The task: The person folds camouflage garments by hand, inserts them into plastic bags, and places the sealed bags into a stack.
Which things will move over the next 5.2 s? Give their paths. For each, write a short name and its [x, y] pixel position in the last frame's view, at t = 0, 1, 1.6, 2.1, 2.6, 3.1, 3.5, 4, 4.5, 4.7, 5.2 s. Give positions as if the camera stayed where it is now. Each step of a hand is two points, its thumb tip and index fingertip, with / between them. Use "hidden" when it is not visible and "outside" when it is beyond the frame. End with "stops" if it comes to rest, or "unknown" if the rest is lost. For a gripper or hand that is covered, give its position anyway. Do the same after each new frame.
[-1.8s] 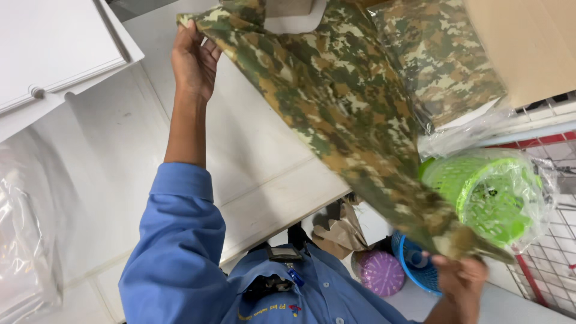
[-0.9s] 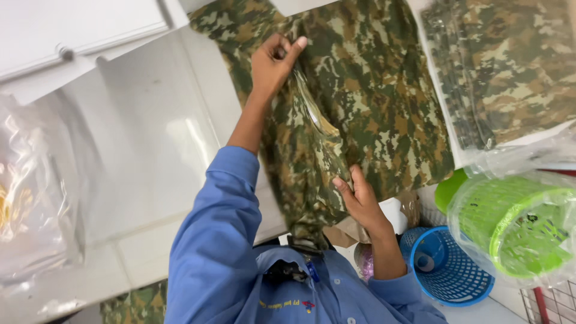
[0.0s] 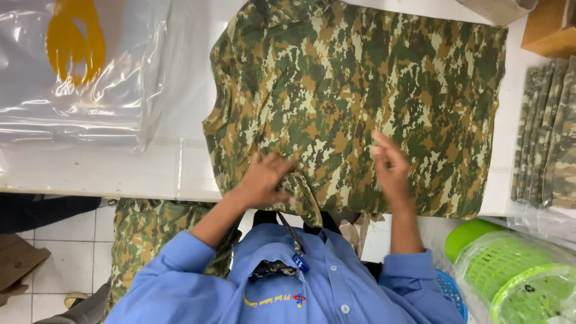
camouflage T-shirt: [356, 112] [349, 103] [362, 118] [346, 122] [346, 122] [346, 122] [346, 122] [346, 122] [346, 122] [346, 122] [366, 141]
white cardboard insert sheet: outside outside outside outside outside [342, 127] [313, 89] [300, 106] [294, 107] [277, 96] [277, 96]
left hand: [289, 187]/[293, 158] [274, 53]/[259, 23] [316, 115]/[297, 84] [303, 148]/[288, 127] [272, 140]/[276, 121] [271, 142]/[268, 134] [202, 165]/[187, 150] [197, 164]/[198, 163] [206, 167]/[198, 167] [200, 193]/[169, 200] [259, 237]/[247, 239]
right hand: [371, 153]/[368, 139] outside [470, 113]/[494, 101] outside outside [441, 130]/[432, 114] [364, 118]/[389, 94] [350, 123]/[374, 101] [350, 129]/[373, 110] [433, 168]/[473, 171] [466, 217]/[468, 224]

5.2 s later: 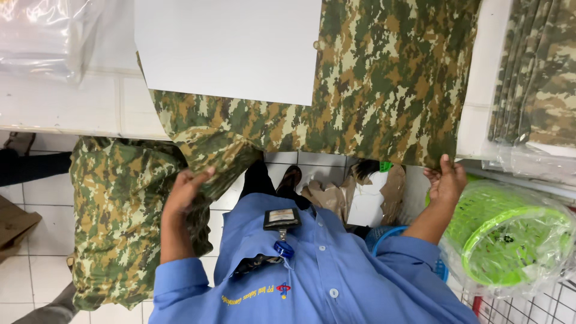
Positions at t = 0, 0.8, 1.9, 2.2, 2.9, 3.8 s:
camouflage T-shirt: [328, 63] [336, 8] [339, 23] outside [313, 51] [291, 45]
left hand: [211, 168]/[202, 173] [175, 43]/[147, 26] outside outside outside [175, 57]/[176, 64]
right hand: [444, 156]/[447, 164] [399, 51]/[425, 42] outside outside outside [194, 40]/[197, 33]

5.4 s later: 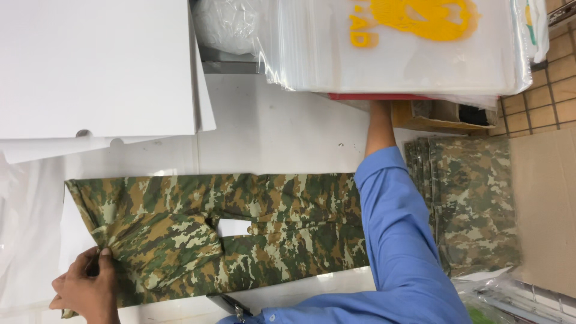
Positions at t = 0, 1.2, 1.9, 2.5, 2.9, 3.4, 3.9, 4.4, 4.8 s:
camouflage T-shirt: [252, 232] [221, 232] [258, 213] [249, 242] [168, 241] [190, 222] [248, 191] stops
white cardboard insert sheet: [232, 228] [232, 228] [232, 228] [232, 228] [236, 241] [241, 258] [246, 275] [249, 270] [247, 276]
small clear clip: hidden [82, 267] [107, 264] [107, 264] hidden hidden hidden hidden hidden
left hand: [105, 248]/[98, 248] [100, 263]/[77, 274] [132, 267]/[84, 267] [135, 298]/[105, 282] outside/[66, 297] [104, 216]/[78, 193] [204, 254]/[193, 255] [198, 268]/[185, 260] [194, 260]/[177, 260]
right hand: [366, 63]/[377, 50] [90, 257]/[86, 257] [363, 203]/[393, 203] [357, 242]/[371, 213] [67, 299]/[75, 242] [175, 243]/[183, 214] [230, 230]/[224, 207] [291, 261]/[307, 242] [326, 208]/[342, 199]

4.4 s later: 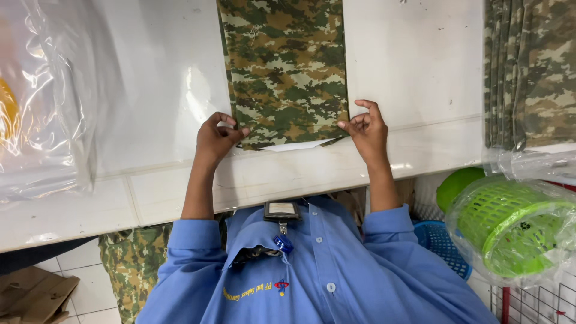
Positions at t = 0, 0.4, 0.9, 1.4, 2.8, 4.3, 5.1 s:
clear plastic bag with yellow logo: hidden hidden outside outside [302, 34] [265, 93] [183, 100]
left hand: [246, 132]/[233, 126] [243, 114]/[226, 116] [275, 76]/[269, 80] [294, 72]/[292, 78] [204, 74]/[201, 70] [346, 100]/[335, 89] [151, 119]/[157, 110]
right hand: [339, 123]/[357, 103] [387, 32]/[408, 16] outside outside [406, 18]/[419, 9] [339, 79]/[344, 84] [253, 29]/[248, 15]

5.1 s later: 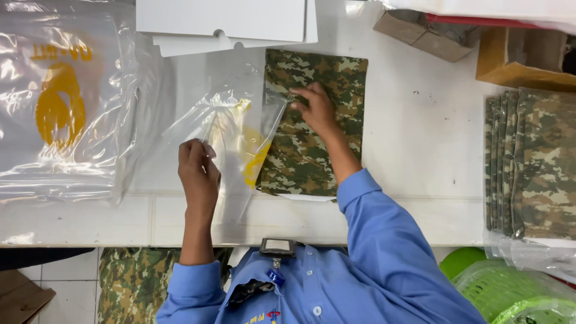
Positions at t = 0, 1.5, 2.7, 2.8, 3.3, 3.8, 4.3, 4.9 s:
camouflage T-shirt: [313, 124] [313, 124] [313, 124] [313, 124] [313, 124] [313, 124] [288, 172] [317, 175]
clear plastic bag with yellow logo: [229, 148] [346, 135] [384, 54] [387, 35] [333, 47] [319, 71] [314, 80] [327, 79]
left hand: [203, 160]/[210, 155] [383, 174]/[404, 175] [324, 74]/[328, 63] [321, 78]/[335, 59] [282, 65]/[285, 58] [252, 102]/[256, 76] [242, 117]/[234, 115] [277, 106]/[276, 112]
right hand: [295, 103]/[293, 93] [415, 208]/[473, 190] [443, 70]/[450, 58] [439, 90]/[444, 76] [380, 80]/[386, 78] [346, 150]/[345, 148] [254, 117]/[256, 102] [274, 101]/[273, 104]

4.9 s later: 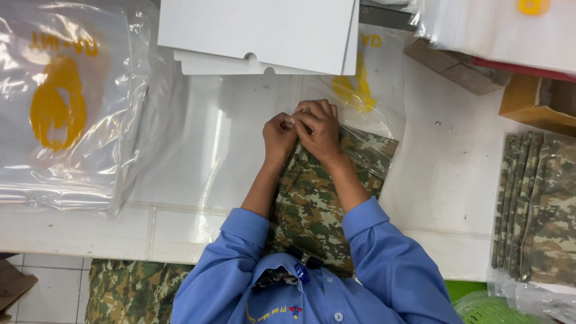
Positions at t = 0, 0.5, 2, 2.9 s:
camouflage T-shirt: [328, 198] [314, 191] [307, 194] outside
clear plastic bag with yellow logo: [351, 99] [322, 91] [306, 198] outside
left hand: [291, 119]/[290, 125] [268, 146]/[267, 143] [249, 214]/[238, 193] [535, 221]/[529, 205]
right hand: [292, 118]/[291, 121] [361, 157]/[373, 141] [365, 239]/[370, 223] outside

